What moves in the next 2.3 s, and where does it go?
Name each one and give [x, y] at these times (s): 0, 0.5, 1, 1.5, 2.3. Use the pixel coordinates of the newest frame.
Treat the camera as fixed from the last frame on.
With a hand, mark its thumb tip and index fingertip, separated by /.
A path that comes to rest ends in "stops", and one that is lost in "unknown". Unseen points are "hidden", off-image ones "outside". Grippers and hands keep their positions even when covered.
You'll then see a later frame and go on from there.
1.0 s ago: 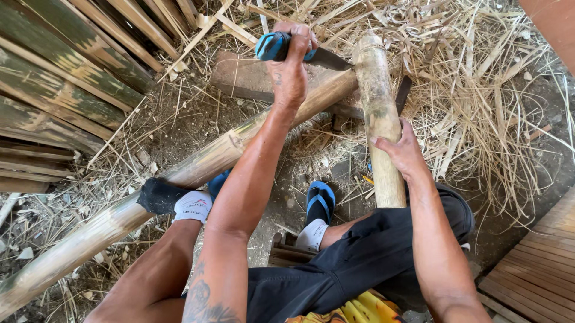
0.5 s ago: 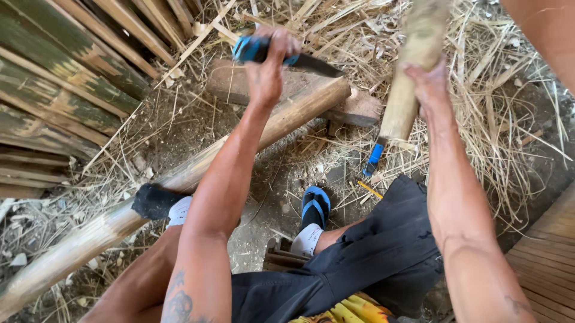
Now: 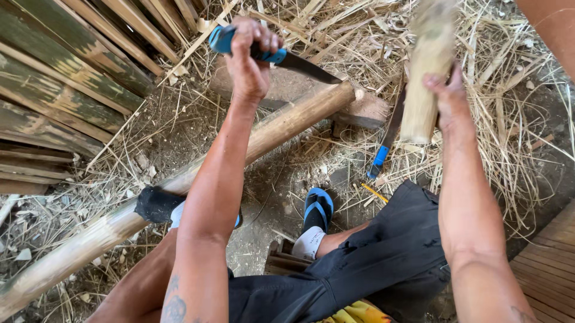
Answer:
hand saw with blue and black handle: [279, 57] [255, 61] [232, 79] [220, 93] [197, 109]
short bamboo piece: [429, 70] [374, 77] [298, 120] [271, 135] [249, 144]
left hand: [250, 30]/[254, 38] [229, 24]/[232, 38] [217, 28]/[223, 45] [218, 55]/[218, 68] [190, 76]/[188, 78]
right hand: [418, 75]/[442, 55] [369, 102]/[387, 73] [307, 142]/[313, 111] [277, 155]/[285, 126] [259, 173]/[270, 136]

